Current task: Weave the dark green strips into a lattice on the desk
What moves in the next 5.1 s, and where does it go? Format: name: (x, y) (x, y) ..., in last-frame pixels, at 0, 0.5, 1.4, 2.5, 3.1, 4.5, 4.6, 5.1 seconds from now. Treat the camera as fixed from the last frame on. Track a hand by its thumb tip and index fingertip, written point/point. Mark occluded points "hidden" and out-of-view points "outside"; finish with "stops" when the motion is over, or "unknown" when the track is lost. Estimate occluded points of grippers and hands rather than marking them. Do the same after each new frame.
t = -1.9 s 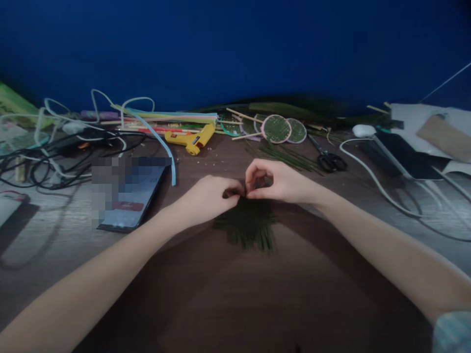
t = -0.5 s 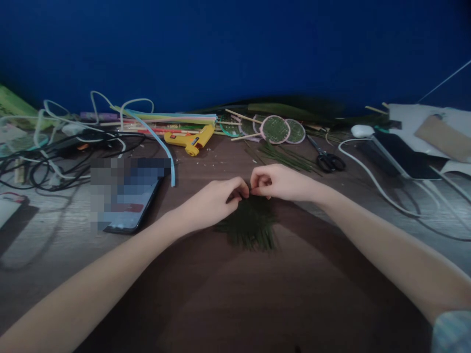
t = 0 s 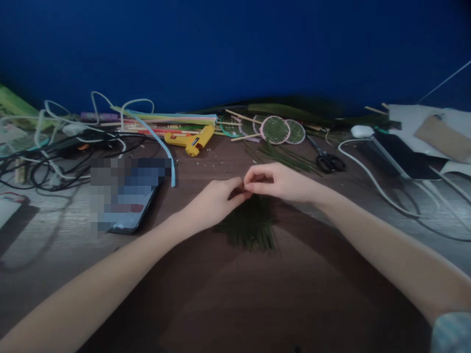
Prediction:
left hand: (248, 195)/(247, 197) (244, 197)/(246, 200) (245, 193)/(245, 201) (238, 200)/(248, 194) (245, 202)/(252, 198) (247, 196)/(249, 202) stops
right hand: (246, 188)/(248, 190) (255, 205)/(253, 189) (256, 195)/(256, 194) (259, 197)/(262, 194) (258, 190)/(259, 188) (262, 192)/(261, 192) stops

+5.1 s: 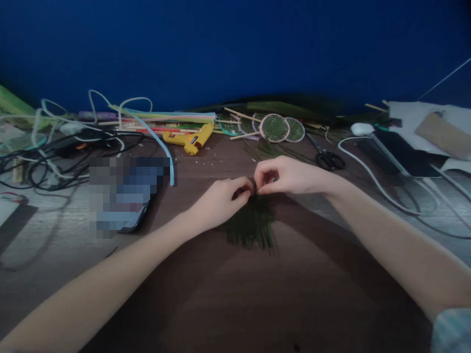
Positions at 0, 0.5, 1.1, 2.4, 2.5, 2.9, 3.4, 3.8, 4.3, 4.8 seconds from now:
dark green woven leaf lattice: (249, 215) (249, 215) (248, 215) (249, 216) (249, 216) (248, 217) (247, 221) (235, 221) stops
thin dark green leaf strip: hidden hidden hidden hidden hidden hidden (274, 155) (271, 148) (272, 136) (258, 144)
left hand: (248, 194)/(254, 195) (242, 196)/(256, 193) (243, 199)/(254, 191) (247, 206)/(254, 198) (247, 206)/(253, 199) (256, 217)/(261, 215) (251, 218)/(249, 211) (241, 211)/(235, 205) (230, 179)/(230, 187) (227, 162)/(232, 179)
right hand: (260, 193)/(262, 192) (260, 194)/(262, 194) (258, 188)/(258, 186) (260, 194)/(259, 186) (260, 193)/(260, 185) (283, 152)/(279, 152) (280, 158)/(282, 158) (281, 150)/(282, 150) (284, 141)/(279, 148) (273, 146)/(266, 150)

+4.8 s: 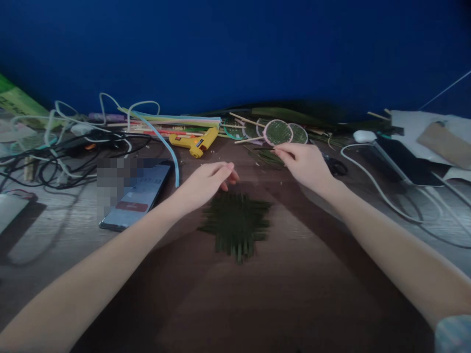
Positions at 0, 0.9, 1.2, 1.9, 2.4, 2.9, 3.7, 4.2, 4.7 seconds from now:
dark green woven leaf lattice: (237, 224) (235, 220) (234, 218) (241, 218) (248, 214) stops
thin dark green leaf strip: (263, 149) (265, 154) (240, 178) (243, 171) (246, 168) (247, 168) (246, 168) (246, 174) (244, 181)
left hand: (234, 166)/(237, 183) (237, 214)/(228, 207) (224, 172)/(227, 176) (230, 214)/(225, 192) (236, 204)/(233, 186) stops
right hand: (278, 151)/(271, 155) (279, 147)/(274, 160) (257, 179)/(256, 186) (257, 173)/(257, 183) (260, 171)/(259, 180) (260, 172)/(260, 180) (259, 172)/(258, 180) (257, 177)/(260, 186) (257, 182)/(259, 191)

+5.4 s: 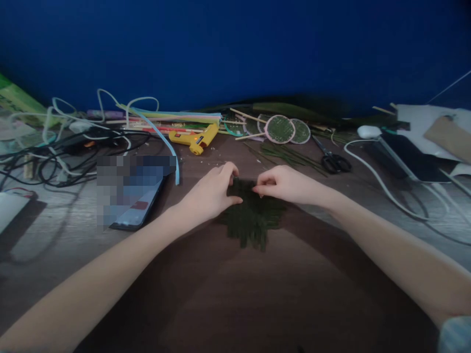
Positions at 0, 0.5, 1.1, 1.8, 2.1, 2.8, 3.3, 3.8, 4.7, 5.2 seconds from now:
thin dark green leaf strip: (244, 181) (245, 182) (246, 182) (245, 183) (245, 184) (225, 188) stops
left hand: (238, 202)/(236, 181) (240, 201)/(235, 187) (235, 198)/(237, 189) (225, 188)/(238, 186) (220, 190)/(238, 189) (236, 191)/(237, 197) (233, 194)/(233, 200) stops
right hand: (254, 190)/(263, 199) (255, 190)/(263, 197) (256, 195)/(266, 200) (251, 190)/(267, 197) (250, 191)/(264, 198) (251, 169)/(244, 182) (248, 193)/(243, 184) (248, 193)/(243, 183) (245, 191)/(243, 184) (248, 190)/(243, 187)

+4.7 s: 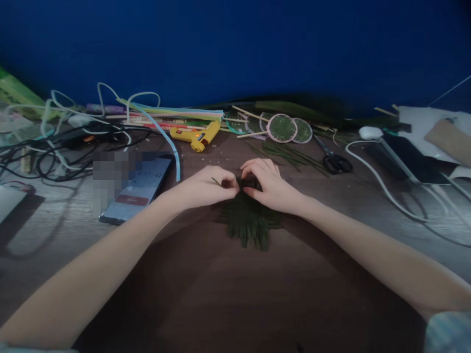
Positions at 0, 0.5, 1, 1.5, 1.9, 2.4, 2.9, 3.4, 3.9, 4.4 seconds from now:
thin dark green leaf strip: (224, 185) (224, 185) (221, 180) (236, 188) (239, 186) (243, 186) (241, 186) (241, 186) (240, 186) (244, 182)
left hand: (233, 193)/(234, 199) (233, 193)/(235, 198) (237, 181)/(238, 193) (233, 191)/(244, 191) (231, 191)/(243, 191) (236, 191)/(240, 190) (235, 190)/(238, 191) (234, 190)/(238, 189) (230, 192)/(237, 187) (230, 191)/(243, 189)
right hand: (247, 189)/(245, 182) (250, 188)/(245, 185) (259, 188)/(247, 189) (257, 185)/(256, 179) (251, 181)/(253, 183) (249, 190)/(252, 190) (245, 188)/(247, 190) (242, 189)/(247, 192) (243, 190)/(246, 187) (260, 175)/(256, 177)

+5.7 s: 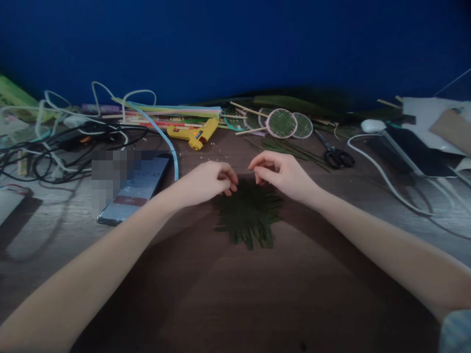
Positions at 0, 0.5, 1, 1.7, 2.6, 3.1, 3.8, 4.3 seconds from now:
thin dark green leaf strip: (238, 179) (227, 176) (221, 184) (222, 185) (222, 185) (223, 186) (223, 185) (220, 181)
left hand: (227, 185)/(236, 186) (236, 186)/(236, 193) (229, 193)/(232, 199) (228, 193)/(231, 199) (229, 194)/(231, 199) (229, 194)/(230, 199) (229, 194)/(229, 200) (232, 188)/(234, 195)
right hand: (255, 170)/(251, 171) (252, 173)/(242, 168) (247, 192)/(240, 188) (247, 193)/(240, 190) (244, 192)/(240, 187) (241, 188)/(243, 191) stops

